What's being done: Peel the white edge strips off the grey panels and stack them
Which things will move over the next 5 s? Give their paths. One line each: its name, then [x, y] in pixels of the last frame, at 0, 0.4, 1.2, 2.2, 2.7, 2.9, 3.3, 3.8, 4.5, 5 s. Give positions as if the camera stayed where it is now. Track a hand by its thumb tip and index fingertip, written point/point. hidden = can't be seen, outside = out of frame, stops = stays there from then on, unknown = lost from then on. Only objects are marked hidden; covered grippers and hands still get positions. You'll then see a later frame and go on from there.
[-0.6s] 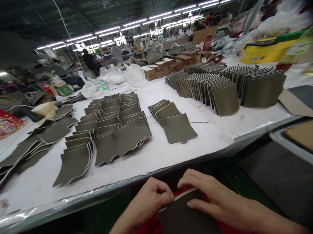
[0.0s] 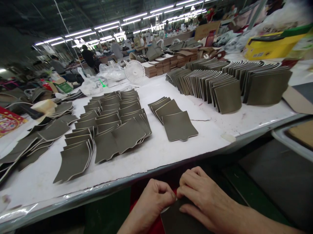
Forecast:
grey panel with white edge: [181, 221] [185, 225] [196, 232] [186, 229] [188, 228] [188, 230] [196, 226] [198, 221] [195, 221] [193, 224]
left hand: [174, 200]/[174, 207] [177, 204]/[177, 209] [177, 204]/[176, 211] [171, 210]/[172, 213] [172, 211]/[177, 213] [179, 209]/[183, 215] [181, 207]/[181, 217] [182, 207]/[179, 217] [182, 203]/[182, 210] [180, 206]/[180, 209]
right hand: [185, 208]/[183, 204] [189, 215]/[188, 208] [193, 215]/[194, 211] [184, 204]/[187, 211] [186, 206]/[185, 211] [186, 207]/[186, 212] [190, 206]/[194, 211] [199, 202]/[207, 206] [196, 197]/[208, 206] [189, 201]/[199, 210]

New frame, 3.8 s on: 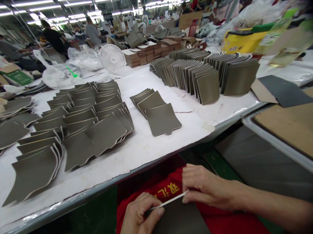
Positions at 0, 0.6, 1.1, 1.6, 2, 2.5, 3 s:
grey panel with white edge: [180, 219] [177, 220] [175, 222] [175, 220] [176, 215] [183, 206] [190, 197]
left hand: [164, 207]/[162, 216] [165, 202]/[165, 209] [162, 206]/[163, 208] [150, 200]/[150, 204] [154, 195]/[157, 197] unknown
right hand: [181, 201]/[189, 200] [178, 196]/[190, 200] [171, 200]/[181, 206] [173, 195]/[184, 203] [176, 193]/[187, 202] unknown

